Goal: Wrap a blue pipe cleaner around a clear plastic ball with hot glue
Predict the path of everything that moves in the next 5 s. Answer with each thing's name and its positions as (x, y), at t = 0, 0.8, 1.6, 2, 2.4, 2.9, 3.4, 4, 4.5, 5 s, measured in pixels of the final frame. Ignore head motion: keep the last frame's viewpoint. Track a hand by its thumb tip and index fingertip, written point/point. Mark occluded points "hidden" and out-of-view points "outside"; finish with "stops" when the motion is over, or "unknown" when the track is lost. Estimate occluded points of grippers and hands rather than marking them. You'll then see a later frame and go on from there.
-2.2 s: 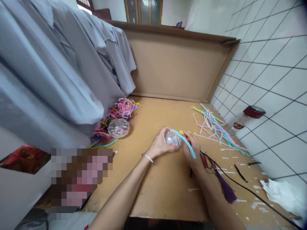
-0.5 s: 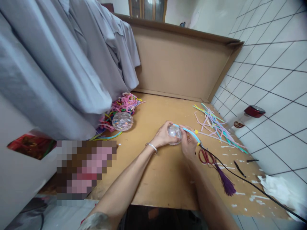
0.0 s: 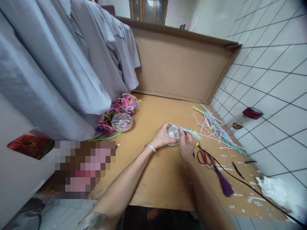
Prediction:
blue pipe cleaner: (188, 131) (185, 132) (184, 134) stops

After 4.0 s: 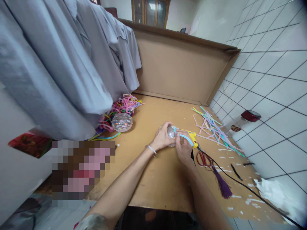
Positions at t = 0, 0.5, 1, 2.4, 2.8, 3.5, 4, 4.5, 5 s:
blue pipe cleaner: (184, 136) (184, 136) (184, 137) (176, 129) (160, 114) (163, 114) (166, 120) (170, 125) (172, 126)
yellow hot glue gun: (193, 137) (193, 137) (193, 137) (193, 137) (193, 137) (193, 137) (191, 134) (195, 127) (190, 126)
left hand: (177, 140)/(173, 126) (177, 139)/(174, 128) (177, 139)/(175, 128) (176, 140)/(172, 127) (173, 131)/(166, 123) (174, 133)/(166, 123) (174, 133)/(166, 125) (174, 138)/(167, 127) (173, 139)/(168, 128)
right hand: (179, 134)/(175, 135) (179, 134)/(175, 136) (179, 134)/(175, 136) (179, 136)/(179, 129) (178, 134)/(180, 127) (171, 136)/(174, 126) (187, 135)/(194, 137) (193, 132)/(200, 131) (189, 132)/(196, 128)

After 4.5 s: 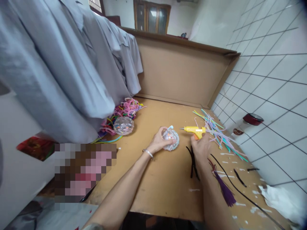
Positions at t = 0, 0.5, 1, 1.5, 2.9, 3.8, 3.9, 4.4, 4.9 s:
blue pipe cleaner: (170, 128) (173, 129) (174, 131) (175, 131) (177, 132) stops
yellow hot glue gun: (196, 131) (190, 130) stops
right hand: (193, 136)/(201, 135) (190, 136)/(197, 132) (190, 136)/(195, 132) (190, 136)/(194, 132) (191, 137)/(194, 133) (192, 137)/(194, 134) (192, 137)/(194, 134) (192, 137)/(194, 135) (192, 137)/(196, 133)

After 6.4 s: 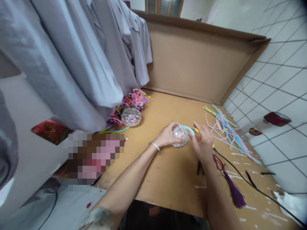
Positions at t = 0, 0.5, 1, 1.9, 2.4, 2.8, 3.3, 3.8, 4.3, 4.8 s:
blue pipe cleaner: (188, 128) (195, 134) (193, 134) (189, 133) (188, 133) stops
right hand: (191, 133)/(192, 122) (192, 133)/(186, 131) (190, 133)/(185, 134) (187, 134)/(182, 135) (186, 134)/(181, 136) (185, 135)/(181, 136) (185, 135)/(180, 136) (184, 135)/(180, 136) (182, 136)/(180, 136) (180, 136)/(181, 140)

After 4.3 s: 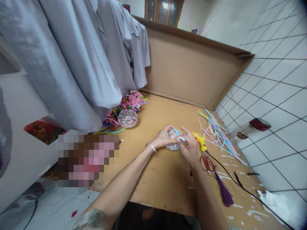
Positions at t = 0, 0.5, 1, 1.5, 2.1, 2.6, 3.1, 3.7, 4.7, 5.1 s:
blue pipe cleaner: (180, 137) (181, 136) (180, 138) (182, 142) (181, 145) (179, 145) (177, 149) (177, 153) stops
left hand: (179, 142)/(175, 130) (179, 143)/(175, 130) (179, 143)/(175, 130) (179, 143)/(175, 130) (178, 143)/(175, 130) (178, 146)/(174, 130) (176, 134)/(174, 131) (179, 143)/(176, 132) stops
right hand: (177, 138)/(175, 139) (176, 138)/(176, 142) (176, 140)/(176, 142) (177, 140)/(176, 140) (180, 141)/(175, 140) (182, 142)/(175, 141) (181, 143)/(174, 141) (188, 138)/(185, 135) (184, 137)/(177, 135) (184, 135)/(179, 131)

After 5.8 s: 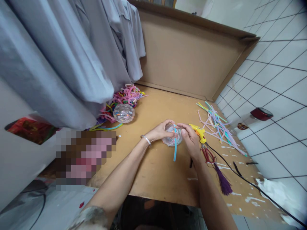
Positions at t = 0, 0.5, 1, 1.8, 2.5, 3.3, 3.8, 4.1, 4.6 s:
blue pipe cleaner: (176, 145) (176, 142) (177, 140) (179, 136) (179, 135) (181, 133) (180, 130) (176, 118) (168, 109)
left hand: (177, 136)/(175, 126) (176, 134)/(172, 124) (177, 133)/(172, 124) (175, 143)/(173, 124) (175, 143)/(173, 120) (176, 148)/(180, 124) (176, 144)/(179, 124) (176, 139)/(174, 121) (175, 130)/(173, 121)
right hand: (182, 130)/(177, 126) (181, 138)/(174, 130) (174, 141)/(172, 129) (172, 140)/(174, 128) (172, 139)/(174, 128) (174, 140)/(175, 127) (174, 138)/(176, 126) (176, 135)/(178, 124) (172, 139)/(177, 120)

